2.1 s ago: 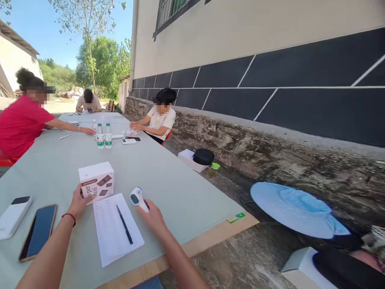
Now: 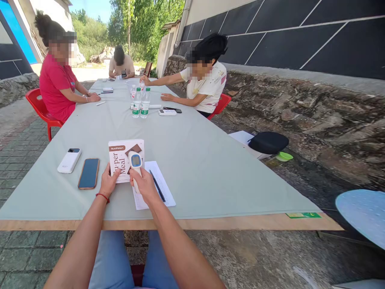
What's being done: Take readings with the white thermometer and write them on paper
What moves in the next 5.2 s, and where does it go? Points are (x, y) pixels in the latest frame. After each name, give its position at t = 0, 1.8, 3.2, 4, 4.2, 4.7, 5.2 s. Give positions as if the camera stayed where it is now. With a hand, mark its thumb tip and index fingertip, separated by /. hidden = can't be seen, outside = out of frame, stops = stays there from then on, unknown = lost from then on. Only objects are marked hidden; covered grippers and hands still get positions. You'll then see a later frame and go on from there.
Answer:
white infrared thermometer: (137, 167) (185, 190) stops
white and brown Super Meal box: (126, 159) (135, 145) (137, 151) stops
black pen: (158, 186) (154, 178) (163, 189) (155, 189) stops
left hand: (120, 168)/(118, 163) (128, 161)/(120, 152) (147, 213)/(146, 199) stops
right hand: (130, 170)/(132, 176) (158, 184)/(156, 182) (148, 186)/(147, 185) (146, 189)/(145, 190) stops

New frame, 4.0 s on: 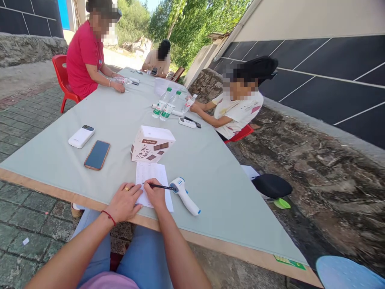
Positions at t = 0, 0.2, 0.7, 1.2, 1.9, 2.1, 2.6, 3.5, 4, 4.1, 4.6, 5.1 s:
white infrared thermometer: (185, 197) (185, 197) (185, 197) (185, 197) (185, 197) (185, 197) (185, 197) (185, 197) (185, 197) (185, 197) (182, 188) (156, 175)
white and brown Super Meal box: (152, 145) (152, 145) (152, 145) (152, 145) (152, 145) (152, 145) (152, 145) (152, 145) (152, 145) (152, 145) (153, 140) (145, 149)
left hand: (142, 205)/(145, 193) (142, 205)/(145, 193) (142, 206)/(144, 193) (142, 206)/(144, 193) (142, 206)/(143, 193) (142, 206)/(143, 193) (142, 206)/(144, 193) (142, 206)/(144, 193) (142, 193)/(141, 187) (141, 176)/(138, 168) (142, 150)/(136, 140) (129, 155)/(129, 151)
right hand: (147, 183)/(145, 185) (147, 184)/(145, 185) (148, 183)/(147, 184) (147, 184)/(146, 185) (149, 184)/(148, 185) (150, 184)/(148, 185) (148, 183)/(147, 185) (149, 184)/(148, 185) (160, 179)/(152, 173) (165, 178)/(155, 170) (176, 192)/(178, 190) (145, 175)/(140, 183)

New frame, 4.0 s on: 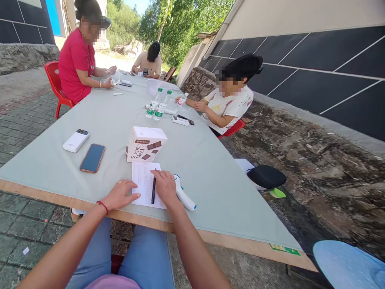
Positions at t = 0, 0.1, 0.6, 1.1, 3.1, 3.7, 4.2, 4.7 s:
white infrared thermometer: (183, 196) (183, 196) (176, 186) (146, 175) (175, 185) (174, 182) (178, 190) (178, 190)
white and brown Super Meal box: (146, 145) (146, 145) (146, 141) (139, 150) (138, 151) (141, 144) stops
black pen: (153, 187) (154, 181) (154, 181) (154, 181) (154, 181) (154, 181) (155, 182) (161, 188)
left hand: (139, 193)/(138, 187) (137, 176)/(134, 169) (137, 151)/(131, 141) (125, 156)/(125, 152) (127, 157)/(126, 152) (133, 153)/(130, 145) (137, 198)/(141, 192) (139, 206)/(143, 195)
right hand: (157, 178)/(149, 173) (161, 177)/(151, 170) (173, 190)/(175, 189) (140, 175)/(136, 183) (160, 193)/(154, 183) (173, 188)/(172, 187) (151, 181)/(152, 175) (153, 179)/(153, 179)

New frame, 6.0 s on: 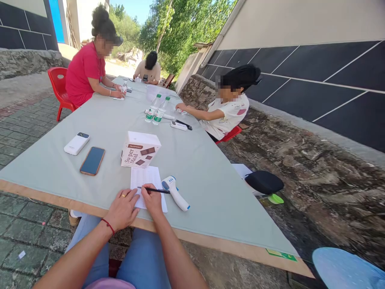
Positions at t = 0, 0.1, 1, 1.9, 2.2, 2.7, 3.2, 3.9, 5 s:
white infrared thermometer: (176, 194) (176, 194) (176, 194) (176, 194) (176, 194) (176, 194) (176, 194) (176, 194) (170, 177)
black pen: (154, 189) (154, 190) (155, 190) (155, 190) (157, 190) (156, 190) (157, 190) (157, 195) (163, 191)
left hand: (139, 208)/(141, 196) (139, 208)/(140, 197) (139, 209)/(140, 197) (138, 208)/(141, 197) (138, 208)/(141, 197) (139, 208)/(140, 197) (138, 208)/(141, 197) (137, 208)/(140, 197) (129, 155)/(121, 145)
right hand: (143, 188)/(142, 189) (143, 189)/(142, 189) (144, 188)/(142, 188) (144, 189)/(143, 189) (145, 189)/(144, 189) (145, 188)/(143, 189) (146, 188)/(144, 189) (152, 186)/(147, 181) (166, 181)/(168, 180)

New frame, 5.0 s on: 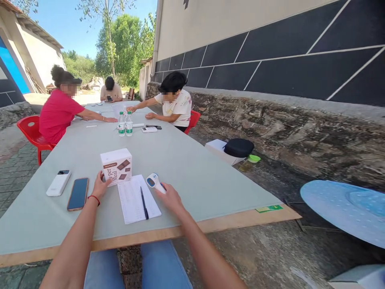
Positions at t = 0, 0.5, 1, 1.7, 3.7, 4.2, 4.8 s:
white infrared thermometer: (157, 184) (127, 180) (124, 183) (124, 187) (165, 190) (171, 197) (171, 197)
black pen: (144, 203) (144, 203) (144, 203) (144, 203) (144, 203) (143, 208) (140, 211)
left hand: (115, 178)/(105, 170) (104, 177)/(105, 177) (109, 180)/(107, 174) (107, 180)/(107, 176) (114, 184)/(106, 175) (109, 191)/(103, 182) (136, 232)/(139, 222)
right hand: (155, 189)/(158, 187) (125, 183)/(124, 191) (122, 186)/(121, 193) (121, 191)/(122, 200) (166, 195)/(167, 190) (147, 202)/(146, 197) (147, 195)/(142, 198)

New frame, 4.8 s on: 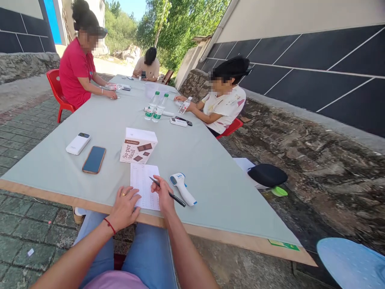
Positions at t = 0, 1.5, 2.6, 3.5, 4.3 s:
black pen: (168, 192) (154, 194) (155, 193) (158, 194) (155, 189)
left hand: (137, 207)/(142, 199) (141, 208)/(143, 199) (141, 208)/(143, 200) (141, 208)/(143, 202) (129, 158)/(120, 142)
right hand: (159, 180)/(152, 180) (141, 191)/(139, 192) (143, 191)/(141, 191) (145, 190)/(142, 191) (175, 189)/(184, 186)

